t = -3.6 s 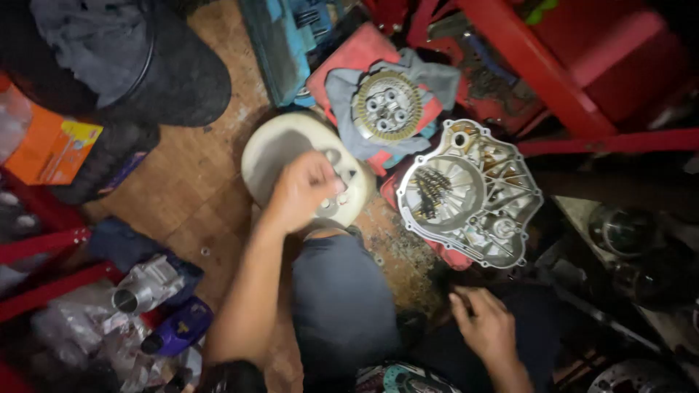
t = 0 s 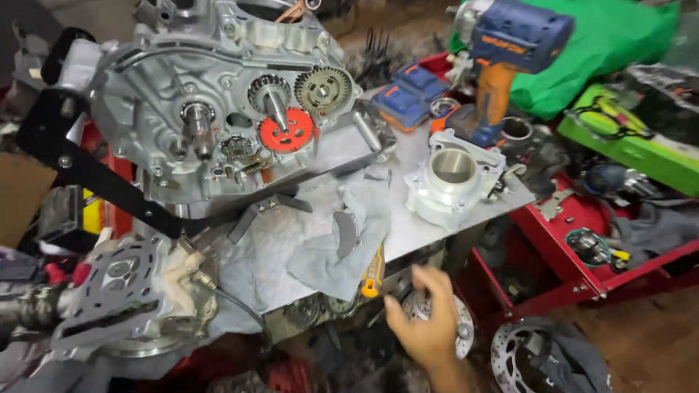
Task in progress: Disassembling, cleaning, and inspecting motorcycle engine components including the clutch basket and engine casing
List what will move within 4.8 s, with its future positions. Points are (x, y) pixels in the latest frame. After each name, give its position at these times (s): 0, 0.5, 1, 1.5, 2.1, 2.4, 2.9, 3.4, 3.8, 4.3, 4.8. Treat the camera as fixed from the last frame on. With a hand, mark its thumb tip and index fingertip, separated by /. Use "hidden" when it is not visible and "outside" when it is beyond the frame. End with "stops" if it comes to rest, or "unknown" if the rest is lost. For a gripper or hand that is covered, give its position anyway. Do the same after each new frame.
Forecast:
flat metal washer: hidden hidden hidden outside (419, 280) (397, 250) hidden hidden hidden hidden hidden

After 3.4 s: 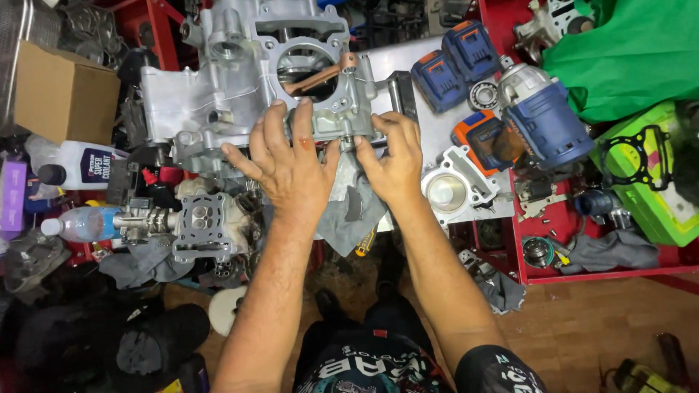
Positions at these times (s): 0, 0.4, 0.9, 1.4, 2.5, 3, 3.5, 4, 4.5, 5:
yellow and grey screwdriver: (367, 239) (367, 239) (367, 239) (367, 239) (385, 233) (362, 232) (369, 229) (374, 227) (366, 225) (366, 234)
left hand: (330, 131)/(306, 102) (337, 129)/(309, 104) (338, 126)/(307, 105) (344, 140)/(308, 103) stops
right hand: (360, 135)/(375, 120) (361, 134)/(376, 123) (362, 135)/(376, 125) (382, 209)/(399, 187) (377, 260)/(391, 238) (373, 279)/(378, 245) (392, 272)/(397, 237) (409, 263)/(402, 234) (393, 260)/(390, 237) (386, 255)/(378, 231)

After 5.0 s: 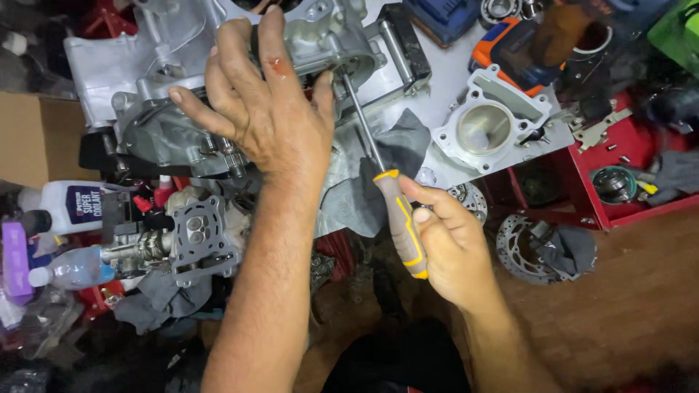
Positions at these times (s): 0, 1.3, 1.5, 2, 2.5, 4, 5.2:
yellow and grey screwdriver: (386, 178) (380, 138) (380, 138) (380, 138) (380, 138) hidden hidden
grey cloth rag: (371, 180) (371, 180) (371, 180) (404, 136) (492, 106) outside outside
left hand: (331, 79)/(273, 21) (343, 73)/(280, 13) (354, 163)/(343, 131) (365, 181)/(357, 156) (355, 200)/(352, 170) outside outside
right hand: (420, 213)/(403, 187) (367, 209)/(381, 180) (385, 195)/(407, 164) (392, 166)/(391, 165) (421, 210)/(409, 202) outside outside

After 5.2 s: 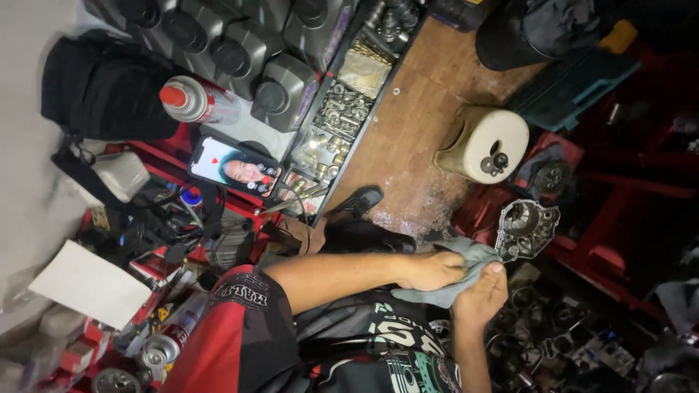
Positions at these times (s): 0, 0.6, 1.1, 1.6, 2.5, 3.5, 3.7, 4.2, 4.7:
grey cloth rag: (459, 267) (448, 288) (426, 373) (359, 283) (378, 220) (370, 211) (365, 213) (349, 211) (351, 202)
left hand: (462, 273)/(456, 280) (460, 311)/(444, 304) (418, 392)/(407, 379) (362, 283)/(359, 277) (402, 227)/(380, 211) (385, 210)/(378, 212) (378, 211)/(361, 215) (365, 207)/(349, 211) (384, 201)/(363, 192)
right hand: (498, 266)/(474, 272) (437, 314)/(448, 312) (409, 390)/(411, 391) outside (308, 377)/(305, 374) (341, 389)/(345, 374) outside/(376, 382) (417, 366)/(416, 361) (342, 368)/(343, 368)

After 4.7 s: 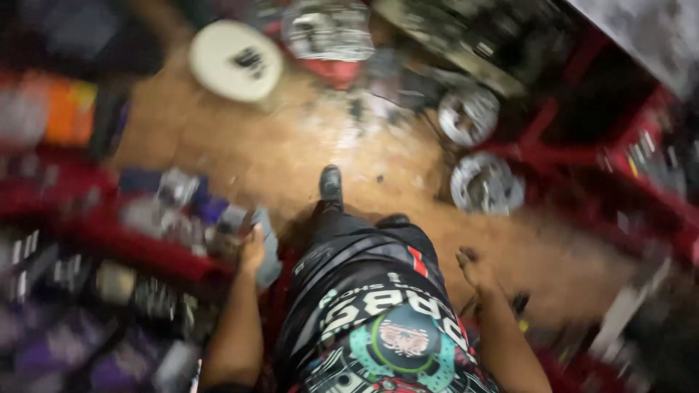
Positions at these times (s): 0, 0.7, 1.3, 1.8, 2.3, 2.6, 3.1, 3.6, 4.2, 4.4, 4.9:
grey cloth rag: (265, 249) (320, 187) (401, 242) (519, 225) (593, 240) (604, 257) (604, 251) (601, 258) (601, 264) (609, 272) (608, 275)
left hand: (262, 220)/(262, 231) (329, 167)/(310, 172) (426, 231)/(402, 227) (525, 232)/(500, 217) (600, 256)/(575, 242) (607, 262)/(599, 249) (604, 249)/(593, 248) (602, 257)/(589, 254) (606, 261)/(603, 245) (620, 269)/(611, 243) (614, 269)/(610, 254)
right hand: (454, 252)/(459, 247) (431, 316)/(431, 314) (478, 343)/(476, 339) (491, 346)/(487, 341) (601, 311)/(593, 308) (633, 248)/(639, 250) (594, 216)/(605, 217) (619, 228)/(627, 232) (641, 249)/(648, 245) (643, 254)/(653, 250) (651, 266)/(655, 252)

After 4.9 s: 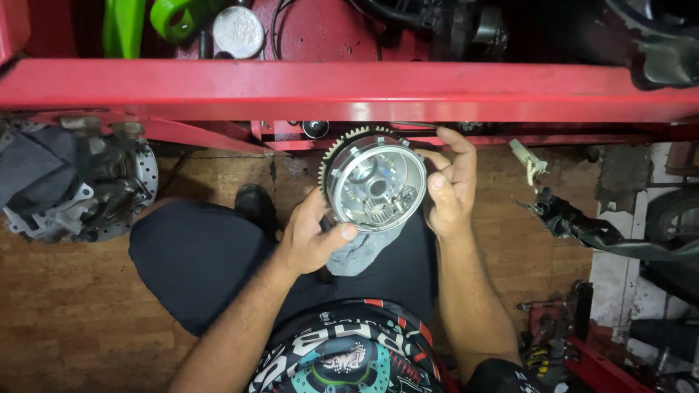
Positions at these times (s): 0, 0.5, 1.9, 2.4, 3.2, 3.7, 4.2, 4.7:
grey cloth rag: (358, 251) (357, 261) (355, 256) (351, 251) (343, 270) (347, 279) (342, 280) (338, 281)
metal flywheel rotor with ring gear: (374, 182) (367, 195) (359, 195) (351, 192) (350, 203) (372, 213) stops
left hand: (359, 229)/(350, 193) (342, 232)/(352, 198) (346, 221)/(346, 213) (339, 208)/(339, 194) (317, 230)/(342, 222) (344, 256)/(348, 222) (355, 264)/(349, 232) (351, 266)/(342, 239)
right hand: (440, 176)/(450, 130) (417, 197)/(448, 145) (336, 190)/(356, 179) (339, 188)/(342, 185) (406, 190)/(415, 149) (409, 230)/(411, 169) (412, 232)/(412, 171) (409, 235)/(407, 173)

